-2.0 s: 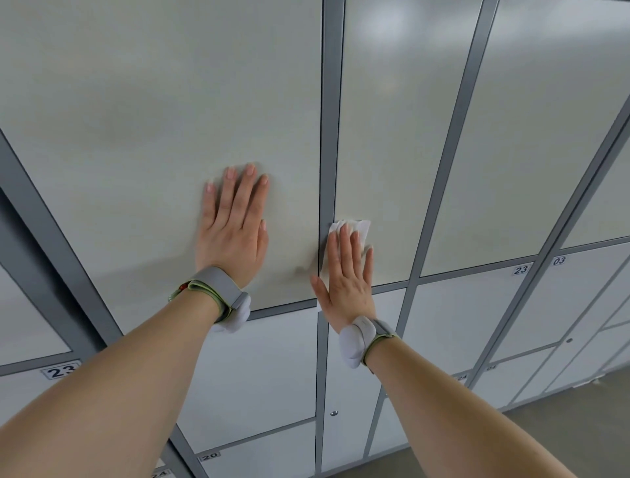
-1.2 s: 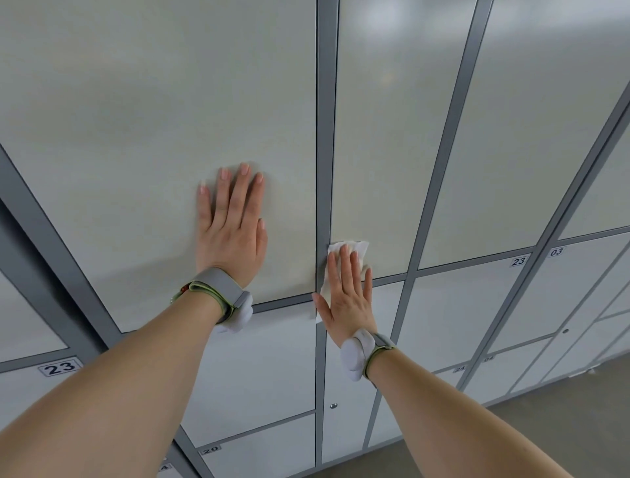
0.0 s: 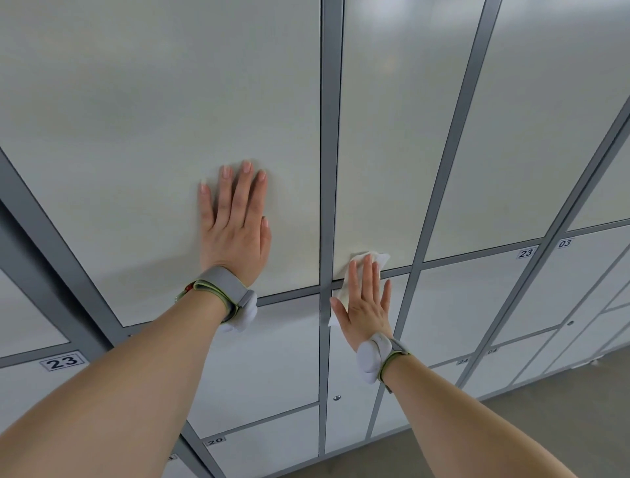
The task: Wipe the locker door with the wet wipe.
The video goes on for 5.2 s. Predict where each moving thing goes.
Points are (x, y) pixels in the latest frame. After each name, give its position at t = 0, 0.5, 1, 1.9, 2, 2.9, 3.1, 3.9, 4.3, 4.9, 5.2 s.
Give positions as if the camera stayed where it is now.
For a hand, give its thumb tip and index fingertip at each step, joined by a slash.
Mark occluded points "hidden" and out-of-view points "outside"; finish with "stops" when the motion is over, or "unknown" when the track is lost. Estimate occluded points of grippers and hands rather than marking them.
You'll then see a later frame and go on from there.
white wet wipe: (366, 263) (372, 254) (391, 234) (415, 232) (425, 215) (394, 269) (397, 265) (335, 264) (340, 191) outside outside
left hand: (259, 212)/(255, 166) (258, 213)/(254, 168) (260, 213)/(256, 170) (261, 215)/(256, 172) (260, 214)/(255, 172) (261, 219)/(256, 177) (260, 221)/(257, 177) (199, 211)/(185, 160) (178, 166)/(154, 101) outside outside
right hand: (336, 295)/(357, 260) (337, 282)/(361, 249) (350, 261)/(378, 230) (378, 252)/(408, 225) (383, 235)/(413, 210) (349, 283)/(387, 259) (358, 281)/(391, 257) (292, 295)/(325, 260) (299, 239)/(326, 194) (296, 63)/(324, 0) outside

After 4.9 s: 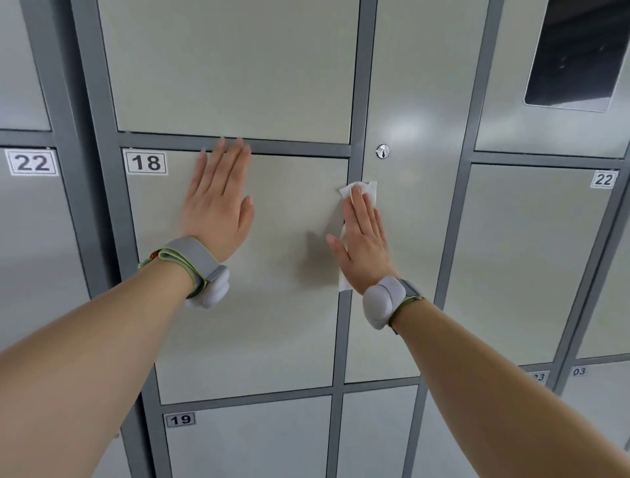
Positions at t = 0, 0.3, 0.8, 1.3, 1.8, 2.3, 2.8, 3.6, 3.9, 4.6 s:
white wet wipe: (360, 194) (360, 123) (366, 22) outside outside outside outside outside outside outside
left hand: (245, 192)/(241, 144) (242, 113)/(234, 61) (237, 36)/outside (233, 41)/(228, 10) outside outside outside outside outside outside
right hand: (327, 232)/(348, 193) (329, 165)/(347, 123) (330, 64)/(350, 18) outside outside outside outside outside outside outside

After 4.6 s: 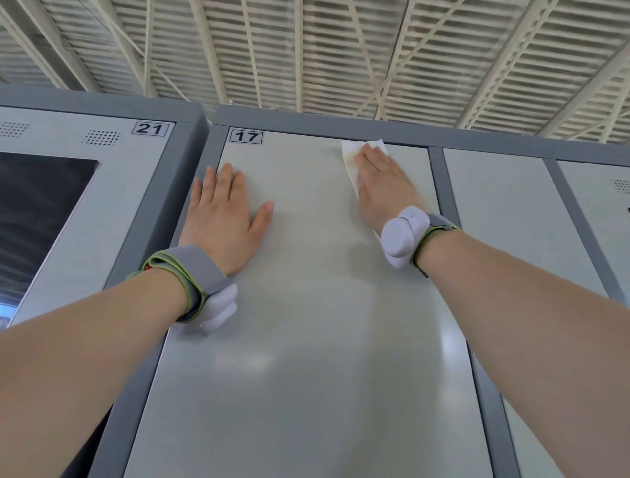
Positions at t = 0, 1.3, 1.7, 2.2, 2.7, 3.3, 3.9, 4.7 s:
white wet wipe: (360, 154) (303, 159) (290, 143) (279, 136) (257, 138) (233, 154) (209, 175) (233, 189)
left hand: (264, 201)/(234, 168) (188, 192)/(178, 157) (185, 195)/(175, 155) (172, 188)/(156, 155) (164, 191)/(158, 160) (157, 206)/(156, 169) (156, 207)/(156, 169) (152, 216)/(151, 178)
right hand: (370, 177)/(364, 147) (309, 185)/(299, 153) (290, 164)/(283, 135) (263, 161)/(270, 134) (242, 163)/(246, 134) (218, 185)/(233, 147) (202, 214)/(202, 172) (208, 235)/(228, 189)

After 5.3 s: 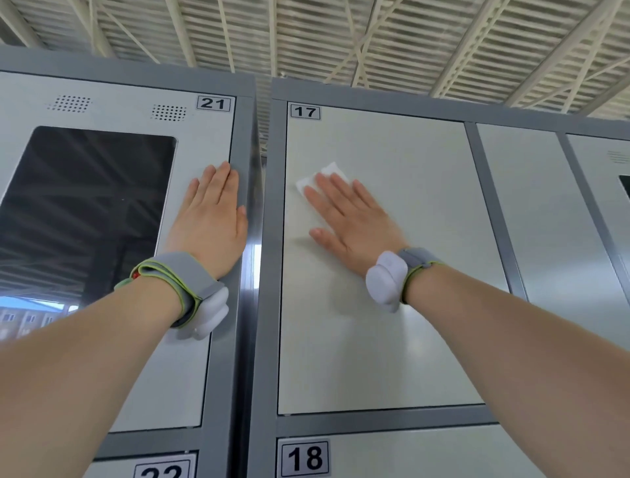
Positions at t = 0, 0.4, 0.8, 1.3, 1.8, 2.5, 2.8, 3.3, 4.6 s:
white wet wipe: (322, 183) (322, 196) (373, 171) (393, 178) (386, 192) (404, 190) (443, 175) (441, 181) (457, 206)
left hand: (236, 201)/(227, 164) (239, 206)/(229, 169) (255, 220)/(234, 185) (289, 229)/(266, 189) (289, 230)/(267, 191) (288, 231)/(266, 193) stops
right hand: (309, 226)/(306, 183) (314, 245)/(307, 204) (356, 209)/(355, 167) (369, 217)/(375, 173) (366, 241)/(369, 191) (394, 233)/(387, 189) (411, 200)/(432, 169) (413, 208)/(427, 174) (443, 245)/(439, 204)

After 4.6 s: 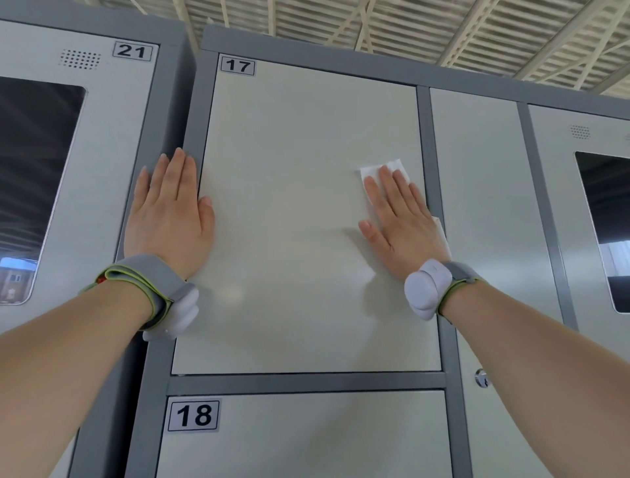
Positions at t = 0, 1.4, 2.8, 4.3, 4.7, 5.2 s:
white wet wipe: (384, 176) (394, 183) (325, 159) (233, 177) (259, 159) (231, 193)
left hand: (202, 196)/(183, 158) (204, 224)/(181, 180) (203, 228)/(185, 187) (160, 224)/(145, 181) (133, 218)/(125, 171) (124, 216)/(114, 172)
right hand: (362, 216)/(372, 174) (365, 217)/(381, 176) (291, 195)/(314, 155) (209, 229)/(224, 179) (228, 200)/(250, 157) (218, 247)/(222, 200)

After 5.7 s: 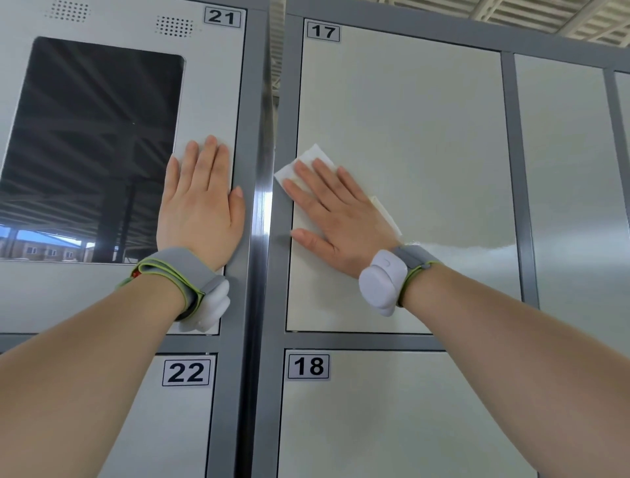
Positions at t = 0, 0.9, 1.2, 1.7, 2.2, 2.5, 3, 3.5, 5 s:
white wet wipe: (304, 169) (316, 193) (319, 169) (336, 182) (310, 224) (317, 195) (329, 204) (323, 242) (313, 258)
left hand: (231, 187)/(217, 143) (227, 191)/(217, 149) (226, 194)/(216, 151) (225, 208)/(215, 166) (224, 218)/(214, 174) (226, 229)/(214, 186) (221, 251)/(213, 205) (217, 266)/(211, 218) (215, 283)/(209, 232)
right hand: (289, 224)/(289, 180) (309, 245)/(301, 204) (300, 221)/(301, 175) (318, 230)/(320, 188) (307, 286)/(294, 236) (298, 251)/(297, 202) (309, 257)/(314, 209) (315, 300)/(308, 250) (301, 324)/(295, 270)

